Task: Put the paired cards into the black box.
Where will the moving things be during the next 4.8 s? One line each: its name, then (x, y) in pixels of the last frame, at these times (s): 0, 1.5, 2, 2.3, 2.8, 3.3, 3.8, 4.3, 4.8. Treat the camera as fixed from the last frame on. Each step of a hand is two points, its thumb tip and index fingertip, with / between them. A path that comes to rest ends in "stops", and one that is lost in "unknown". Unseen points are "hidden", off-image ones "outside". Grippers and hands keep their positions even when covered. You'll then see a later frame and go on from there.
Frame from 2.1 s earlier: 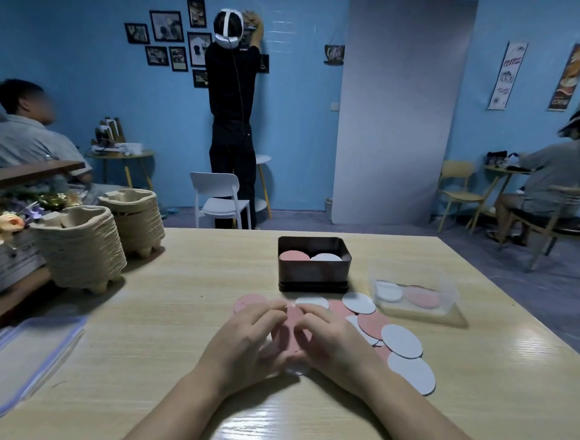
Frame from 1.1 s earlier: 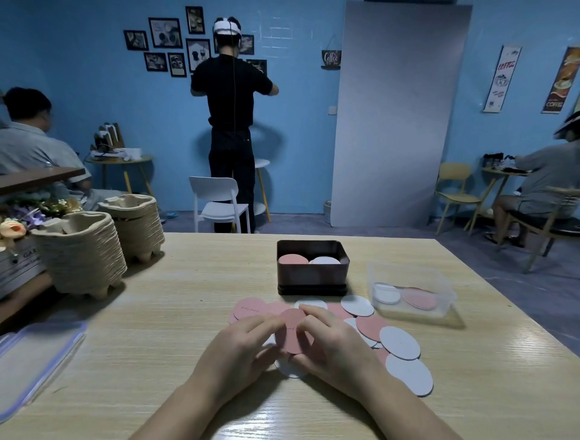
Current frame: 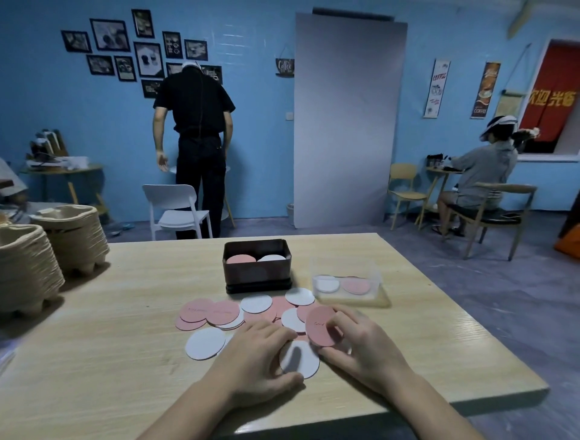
stack of pink and white round cards: (322, 326) (300, 330) (312, 327) (348, 323) (369, 322) (359, 321) (316, 326) (315, 326) (330, 318)
white round card: (300, 359) (299, 330) (311, 327) (347, 323) (365, 322) (355, 321) hidden hidden hidden
white round card: (294, 319) (294, 319) (294, 319) (294, 319) (337, 325) (311, 323) (310, 325) (314, 326) (329, 318)
white round card: (333, 334) (333, 334) (333, 334) (333, 334) (333, 334) (333, 334) (321, 336) (309, 337) (296, 339)
left hand: (302, 375)/(299, 337) (283, 346)/(286, 333) (301, 348)/(299, 323) (317, 342)/(315, 331) (341, 338)/(337, 315) (314, 340)/(304, 315) (308, 345)/(298, 324) (302, 343)/(301, 323) (304, 361)/(292, 317)
right hand: (319, 348)/(332, 333) (296, 351)/(313, 336) (309, 349)/(324, 331) (349, 346)/(363, 330) (365, 344)/(384, 332) (355, 342)/(372, 329) (315, 346)/(318, 313) (311, 345)/(327, 330) (324, 339)/(339, 323)

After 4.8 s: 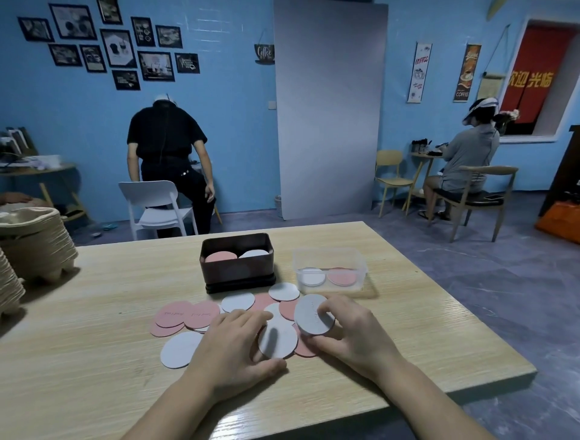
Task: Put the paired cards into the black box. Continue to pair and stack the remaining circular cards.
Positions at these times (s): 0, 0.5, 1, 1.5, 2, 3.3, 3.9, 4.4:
stack of pink and white round cards: (314, 315) (308, 320) (288, 329) (291, 326) (330, 316) (279, 325) (278, 326) (252, 316)
white round card: (278, 339) (276, 326) (283, 325) (292, 324) (330, 315) hidden hidden hidden
pink round card: (305, 346) (305, 346) (306, 344) (306, 342) (307, 340) (279, 324) (278, 325) (252, 316)
left hand: (287, 362)/(274, 316) (276, 349)/(267, 314) (280, 351)/(278, 330) (281, 350)/(282, 322) (309, 356)/(301, 321) (273, 352)/(267, 322) (268, 344)/(277, 320) (242, 344)/(246, 311)
right hand: (308, 337)/(323, 319) (299, 343)/(318, 325) (286, 351)/(302, 333) (293, 349)/(310, 332) (326, 340)/(351, 325) (284, 347)/(298, 329) (282, 348)/(294, 329) (257, 334)/(265, 323)

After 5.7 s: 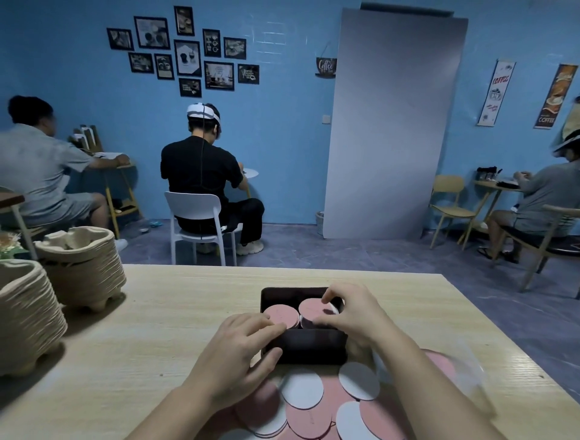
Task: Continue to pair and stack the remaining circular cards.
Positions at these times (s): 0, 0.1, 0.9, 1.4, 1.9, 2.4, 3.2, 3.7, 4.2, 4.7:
small stack of pink and white round cards: (384, 415) (384, 415) (384, 415) (384, 415) (379, 429) (395, 411) (389, 411) (361, 428) (330, 415) (341, 419)
white round card: (352, 423) (352, 423) (352, 423) (352, 423) (352, 423) (357, 426) (333, 424) (334, 422) (327, 411) (339, 415)
left hand: (278, 350)/(285, 329) (278, 350)/(285, 329) (298, 405)/(295, 408) outside outside outside/(359, 417) outside/(340, 414) outside/(335, 430) outside/(330, 439) (315, 439)/outside
right hand: (312, 320)/(324, 307) (315, 318)/(323, 305) (359, 400)/(364, 406) outside/(390, 425) outside outside/(415, 429) outside/(400, 422) outside/(366, 432) outside/(346, 433) outside/(358, 438)

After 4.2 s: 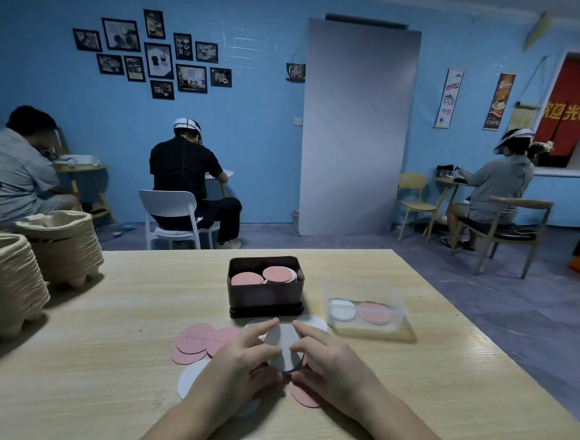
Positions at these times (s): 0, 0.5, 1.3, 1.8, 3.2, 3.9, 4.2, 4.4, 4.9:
small stack of pink and white round cards: (285, 347) (293, 347) (340, 342) (356, 347) (318, 351) (322, 355) (331, 353) (333, 353) (312, 362)
white round card: (284, 347) (293, 347) (339, 342) (355, 347) hidden hidden hidden hidden hidden
white round card: (322, 364) (322, 364) (322, 364) (330, 362) (321, 352) (325, 356) (335, 355) (337, 354) (317, 364)
pink round card: (306, 393) (306, 393) (306, 393) (306, 393) (306, 393) (306, 393) (307, 387) (306, 388) (291, 354)
left hand: (277, 376)/(281, 358) (270, 361)/(281, 362) (294, 366)/(291, 362) (334, 381)/(324, 348) (297, 366)/(302, 342) (304, 378)/(309, 357) (310, 416)/(312, 369) (312, 415)/(315, 371) (290, 376)/(286, 341)
right hand: (293, 376)/(294, 353) (295, 373)/(302, 352) (340, 367)/(344, 343) (359, 371)/(358, 347) (320, 376)/(324, 354) (320, 383)/(330, 362) (330, 381)/(344, 363) (331, 383)/(346, 365) (306, 386)/(307, 342)

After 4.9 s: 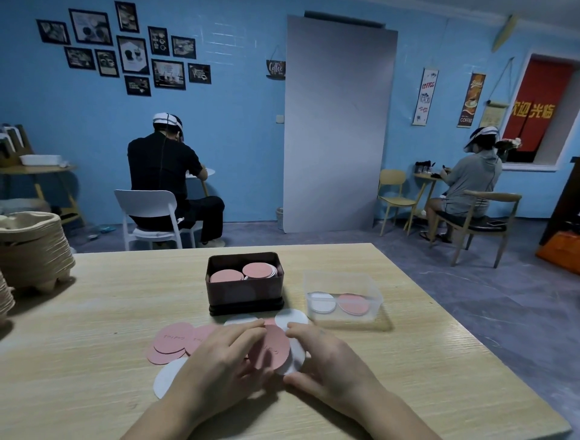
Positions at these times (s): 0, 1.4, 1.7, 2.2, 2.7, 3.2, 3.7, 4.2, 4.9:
small stack of pink and white round cards: (290, 354) (246, 348) (244, 359) (242, 362) (234, 363) (239, 356) (266, 340) (267, 353) (264, 350)
pink round card: (270, 347) (247, 348) (244, 358) (243, 361) hidden hidden hidden hidden hidden
white round card: (169, 378) (181, 378) (181, 378) (178, 375) (235, 361) (241, 354) (268, 339) (269, 352) (266, 350)
left hand: (269, 369)/(265, 335) (187, 379)/(190, 359) (176, 394)/(184, 357) (184, 394)/(181, 352) (240, 389)/(232, 350) (214, 373)/(219, 363) (231, 398)/(229, 344) (235, 398)/(235, 345) (228, 386)/(228, 353)
right hand: (285, 377)/(285, 334) (245, 375)/(260, 356) (243, 385)/(260, 367) (241, 388)/(256, 369) (239, 384)/(253, 369) (242, 383)/(255, 362) (264, 367)/(281, 352) (267, 381)/(280, 361) (263, 380)/(277, 360)

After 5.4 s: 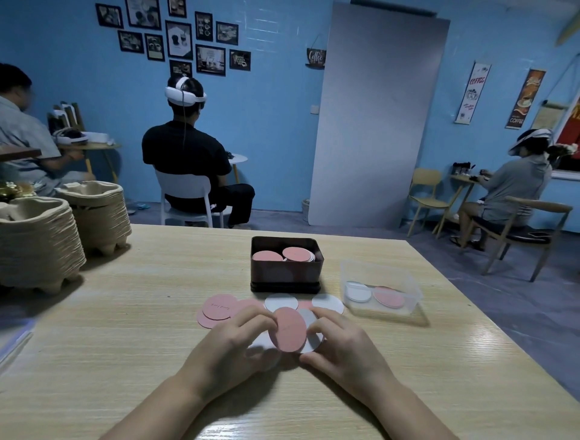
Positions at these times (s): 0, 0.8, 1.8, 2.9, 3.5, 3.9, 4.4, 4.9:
small stack of pink and white round cards: (307, 330) (298, 330) (307, 334) (296, 326) (285, 324) (283, 328) (267, 315) (273, 316)
pink round card: (288, 329) (298, 328) (307, 335) (297, 325) hidden hidden hidden hidden
white round card: (263, 341) (263, 341) (261, 356) (271, 325) (284, 322) (282, 325) (263, 313) (268, 312)
left hand: (274, 350)/(273, 334) (276, 347)/(280, 324) (266, 376)/(268, 336) (275, 348)/(263, 325) (269, 340)/(273, 318) (268, 343)/(274, 323) (230, 324)/(224, 291) (229, 318)/(223, 286)
right hand: (302, 358)/(314, 339) (295, 354)/(307, 332) (304, 361)/(320, 342) (288, 352)/(300, 329) (284, 349)/(302, 332) (283, 352)/(295, 331) (265, 339)/(281, 320) (270, 343)/(285, 322)

